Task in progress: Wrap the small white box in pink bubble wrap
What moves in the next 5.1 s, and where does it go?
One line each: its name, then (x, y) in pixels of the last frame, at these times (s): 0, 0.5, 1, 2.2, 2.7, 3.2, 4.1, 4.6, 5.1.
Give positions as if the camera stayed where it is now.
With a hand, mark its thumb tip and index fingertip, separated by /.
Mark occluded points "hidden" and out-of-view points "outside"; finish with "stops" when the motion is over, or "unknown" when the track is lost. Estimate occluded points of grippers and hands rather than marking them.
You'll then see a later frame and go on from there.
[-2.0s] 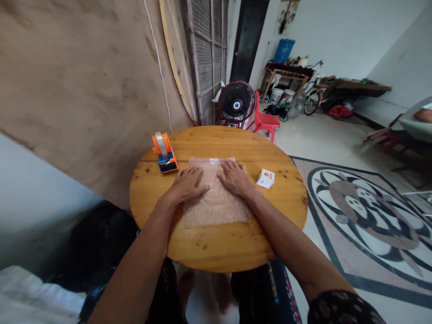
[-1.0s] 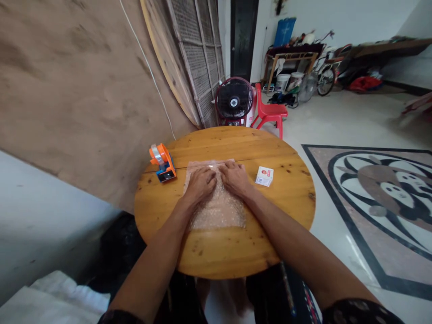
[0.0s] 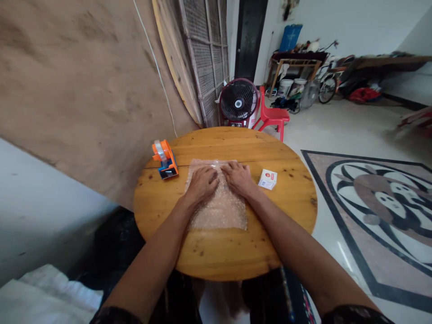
left hand: (217, 180)/(218, 175) (215, 180)/(216, 168) (215, 180)/(215, 170) (216, 179)/(214, 172) (204, 173)/(212, 163) (208, 179)/(214, 174) (211, 207)/(216, 188) (212, 209)/(215, 188) (214, 214)/(214, 183)
right hand: (225, 172)/(222, 169) (225, 173)/(220, 164) (221, 174)/(219, 165) (224, 173)/(223, 173) (221, 182)/(225, 178) (221, 195)/(222, 176) (224, 183)/(222, 175) stops

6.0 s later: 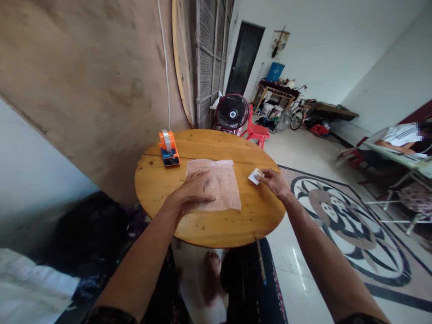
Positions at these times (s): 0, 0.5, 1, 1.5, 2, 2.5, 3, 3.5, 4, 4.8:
pink bubble wrap sheet: (213, 185) (211, 184) (210, 184) (211, 186) (210, 186) (210, 186) (213, 187) (214, 185) (217, 179) (220, 177)
small white box: (257, 176) (216, 178) (213, 180) (212, 180) (213, 180) (213, 182) stops
right hand: (257, 177)/(258, 173) (222, 185)/(221, 172) (215, 185)/(213, 174) (213, 185)/(212, 171) (220, 178)/(216, 168) (223, 173)/(223, 162) (222, 177)/(217, 168) (223, 174)/(228, 157) (225, 173)/(228, 158) (232, 164)/(224, 161)

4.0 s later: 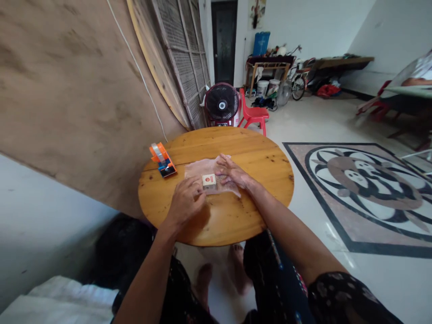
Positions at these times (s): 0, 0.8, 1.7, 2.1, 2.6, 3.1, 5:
left hand: (202, 194)/(203, 196) (204, 179)/(202, 182) (206, 180)/(204, 183) (206, 181)/(204, 183) (205, 180)/(205, 183) (204, 181)/(203, 183) (191, 188)/(186, 192)
right hand: (218, 170)/(220, 153) (223, 159)/(217, 158) (220, 173)/(217, 172) (221, 166)/(216, 169) (219, 170)/(217, 175) (217, 177)/(218, 178) (211, 185)/(207, 181)

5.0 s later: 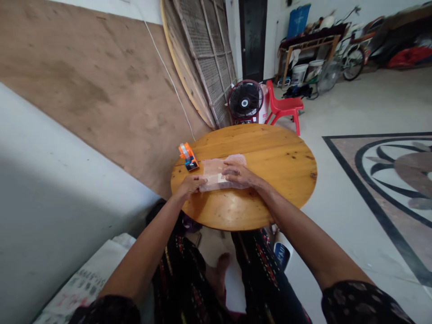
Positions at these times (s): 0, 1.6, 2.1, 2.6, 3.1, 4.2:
left hand: (208, 180)/(204, 184) (224, 174)/(221, 176) (220, 179)/(225, 180) (220, 180)/(224, 180) (222, 183)/(230, 174) (224, 181)/(230, 180)
right hand: (224, 178)/(222, 175) (226, 178)/(222, 176) (228, 178)/(222, 173) (228, 166)/(223, 157) (230, 170)/(227, 162) (240, 177)/(244, 182)

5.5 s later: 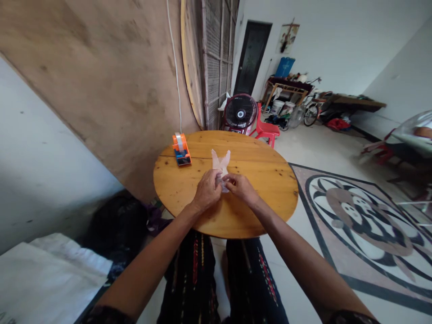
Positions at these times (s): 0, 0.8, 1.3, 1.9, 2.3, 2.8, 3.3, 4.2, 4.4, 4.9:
left hand: (219, 183)/(222, 174) (221, 179)/(226, 173) (220, 179)/(223, 178) (221, 179)/(224, 177) (220, 179)/(218, 165) (223, 179)/(225, 173) (222, 180)/(227, 174) (221, 179)/(227, 176) (222, 179)/(225, 178) (222, 179)/(225, 169)
right hand: (226, 184)/(222, 182) (234, 172)/(234, 169) (226, 159)/(221, 153) (225, 154)/(225, 155) (226, 153)/(228, 154) (229, 156)/(231, 155) (229, 152)/(230, 153) (236, 161)/(233, 158) (232, 159)/(230, 160) (222, 163)/(223, 162)

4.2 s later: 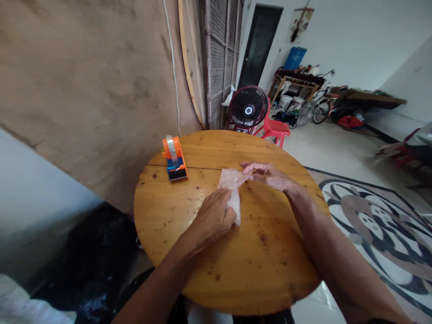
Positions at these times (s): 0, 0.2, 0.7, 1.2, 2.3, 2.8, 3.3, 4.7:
pink bubble wrap sheet: (232, 191) (231, 191) (231, 194) (232, 193) (232, 191) (234, 202) (227, 216) (219, 226)
left hand: (229, 208)/(236, 202) (229, 208)/(234, 206) (230, 209)/(234, 192) (230, 209)/(235, 193) (230, 208)/(234, 201) (230, 207)/(220, 188) (233, 216)/(229, 210) (223, 237)/(230, 217)
right hand: (249, 179)/(244, 174) (243, 177)/(240, 176) (228, 178)/(230, 177) (231, 179)/(232, 170) (232, 172)/(238, 171) (231, 200)/(241, 197) (225, 217)/(233, 218) (224, 229)/(224, 228)

